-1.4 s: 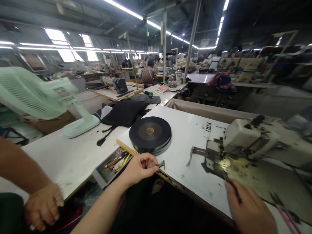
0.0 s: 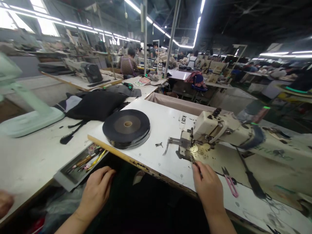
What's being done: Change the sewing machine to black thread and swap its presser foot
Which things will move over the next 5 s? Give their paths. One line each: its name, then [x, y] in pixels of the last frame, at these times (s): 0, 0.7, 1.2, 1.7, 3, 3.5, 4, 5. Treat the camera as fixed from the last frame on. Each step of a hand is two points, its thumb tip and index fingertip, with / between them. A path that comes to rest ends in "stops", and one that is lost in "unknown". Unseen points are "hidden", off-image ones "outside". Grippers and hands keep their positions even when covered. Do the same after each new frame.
small flat metal tool: [193, 160] [113, 170] hidden hidden hidden hidden hidden hidden
left hand: [111, 176]/[115, 172] [88, 198]/[86, 195] [65, 193]/[67, 186] [65, 192]/[71, 185] unknown
right hand: [195, 166]/[196, 162] [119, 171]/[117, 173] [85, 168]/[83, 171] [74, 173]/[76, 174] [149, 194]/[145, 194] [193, 185]/[191, 190] [226, 182]/[231, 178] [234, 182]/[233, 178]

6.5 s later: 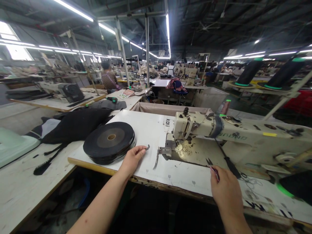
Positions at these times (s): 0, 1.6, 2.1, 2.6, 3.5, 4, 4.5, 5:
black screwdriver: [228, 160] hidden hidden hidden [141, 137] [144, 133] [144, 134] [145, 136]
stack of black tape rolls: [110, 141] [110, 140] [115, 128] [116, 120] stops
left hand: [145, 150]/[146, 148] [126, 153]/[127, 141] [123, 141]/[126, 131] [139, 147]/[141, 150] [140, 141]/[140, 143] unknown

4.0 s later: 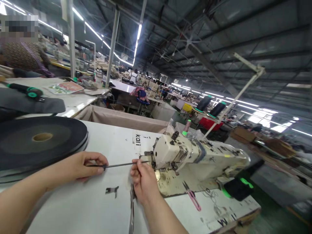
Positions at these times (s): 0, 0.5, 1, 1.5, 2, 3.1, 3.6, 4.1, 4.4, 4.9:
black screwdriver: [108, 166] [105, 167] [107, 169] [110, 169] [112, 168] [114, 167] [109, 165] [114, 168] [118, 169] [116, 171]
right hand: [139, 159]/[135, 161] [135, 161]/[132, 163] [136, 165]/[132, 165] stops

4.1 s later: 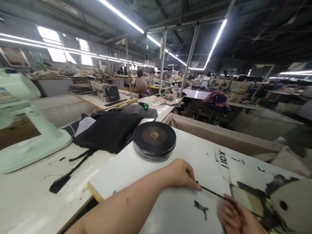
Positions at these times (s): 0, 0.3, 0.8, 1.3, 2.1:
black screwdriver: [204, 188] [206, 191] [204, 191] [203, 188] [189, 168]
left hand: [204, 195]/[192, 183] [202, 190]/[191, 187] [198, 186]/[188, 190] [199, 188]/[191, 184] [186, 172]/[184, 163]

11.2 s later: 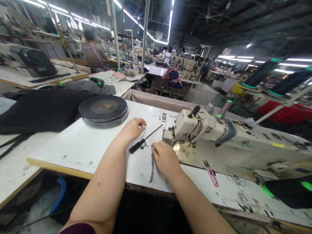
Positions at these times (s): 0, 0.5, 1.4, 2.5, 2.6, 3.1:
forked metal presser foot: [144, 146] [144, 146] [162, 137] hidden hidden hidden
left hand: [144, 127]/[144, 126] [139, 139]/[140, 137] [163, 138]/[163, 135] [173, 143]/[172, 144] stops
right hand: [154, 150]/[152, 149] [151, 145]/[150, 146] [161, 138]/[163, 144] [183, 173]/[181, 171] stops

